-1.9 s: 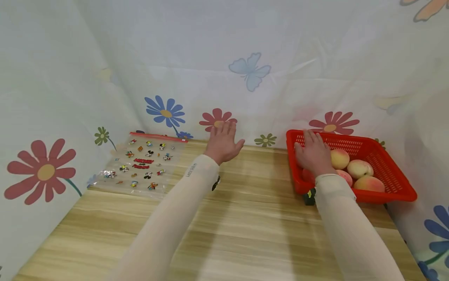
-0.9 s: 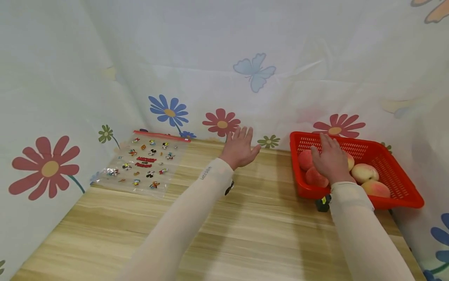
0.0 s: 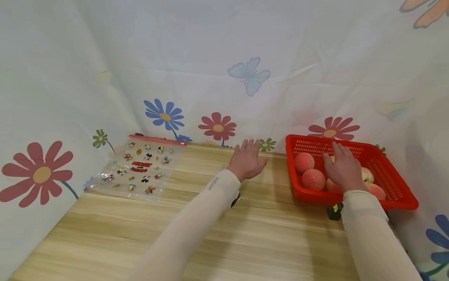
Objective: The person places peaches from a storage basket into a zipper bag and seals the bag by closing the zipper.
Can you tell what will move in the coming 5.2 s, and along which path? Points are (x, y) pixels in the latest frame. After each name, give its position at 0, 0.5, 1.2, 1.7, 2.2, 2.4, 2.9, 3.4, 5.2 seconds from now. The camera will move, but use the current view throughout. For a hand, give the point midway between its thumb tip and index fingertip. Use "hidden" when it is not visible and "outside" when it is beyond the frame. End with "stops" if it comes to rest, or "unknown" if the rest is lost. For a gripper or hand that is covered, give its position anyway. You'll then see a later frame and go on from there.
left hand: (257, 149) (263, 151) (271, 154) (277, 157) (281, 160) (283, 161) (287, 162) (290, 163) (284, 166)
right hand: (322, 148) (330, 148) (343, 151) (354, 154) (362, 158) (365, 159) (375, 162) (380, 167) (384, 184)

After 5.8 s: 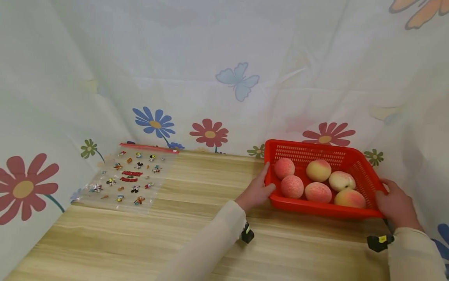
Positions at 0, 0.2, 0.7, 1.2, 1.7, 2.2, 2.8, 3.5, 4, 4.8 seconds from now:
red plastic basket of peaches: (327, 179) (324, 178) (312, 178) (302, 177) (294, 176) (286, 175) (278, 174) (270, 173) (262, 172) (253, 172)
left hand: (266, 171) (263, 170) (252, 169) (243, 169) (235, 169) (228, 169) (221, 168) (213, 168) (206, 168) (196, 168)

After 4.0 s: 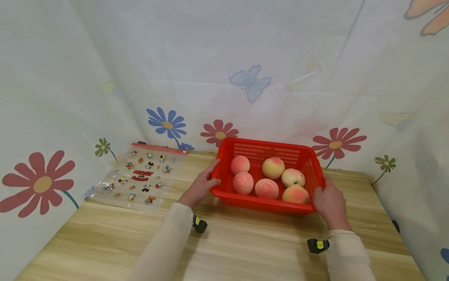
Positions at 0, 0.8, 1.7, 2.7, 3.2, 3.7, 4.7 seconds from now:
red plastic basket of peaches: (272, 175) (263, 175) (254, 174) stops
left hand: (216, 168) (207, 168) (200, 168) (200, 169) (200, 168) (192, 166) (165, 167)
right hand: (315, 180) (305, 178) (297, 177) stops

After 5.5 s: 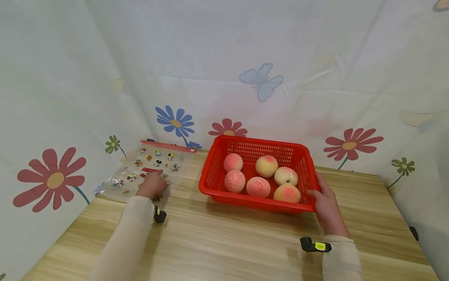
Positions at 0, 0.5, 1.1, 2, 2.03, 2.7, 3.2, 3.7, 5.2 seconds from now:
left hand: (160, 177) (162, 183) (162, 183) (158, 189) (158, 189) (158, 187) (168, 173) (173, 180) (170, 180)

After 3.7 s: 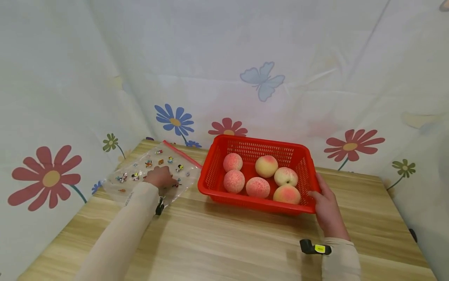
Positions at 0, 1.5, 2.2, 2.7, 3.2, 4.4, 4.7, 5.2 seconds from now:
clear cartoon-print zipper bag: (152, 176) (154, 174) (154, 173) (154, 174) (155, 172) (157, 166) stops

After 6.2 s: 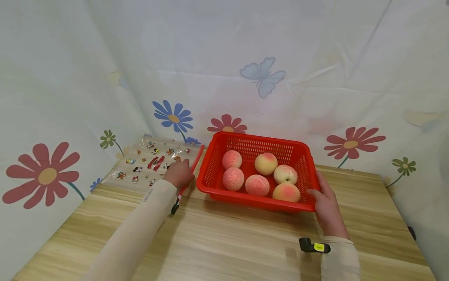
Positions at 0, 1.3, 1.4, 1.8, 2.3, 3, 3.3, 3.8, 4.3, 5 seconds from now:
clear cartoon-print zipper bag: (156, 163) (155, 164) (155, 164) (156, 164) (159, 167) (162, 171) (164, 173) (167, 175) stops
left hand: (186, 169) (181, 161) (181, 160) (179, 159) (183, 158) (185, 157) (188, 158) (192, 161) (193, 165) (177, 151)
right hand: (306, 176) (287, 169) (281, 169) (259, 165) (239, 163) (220, 160) (213, 159) (203, 160) (197, 168) (198, 164)

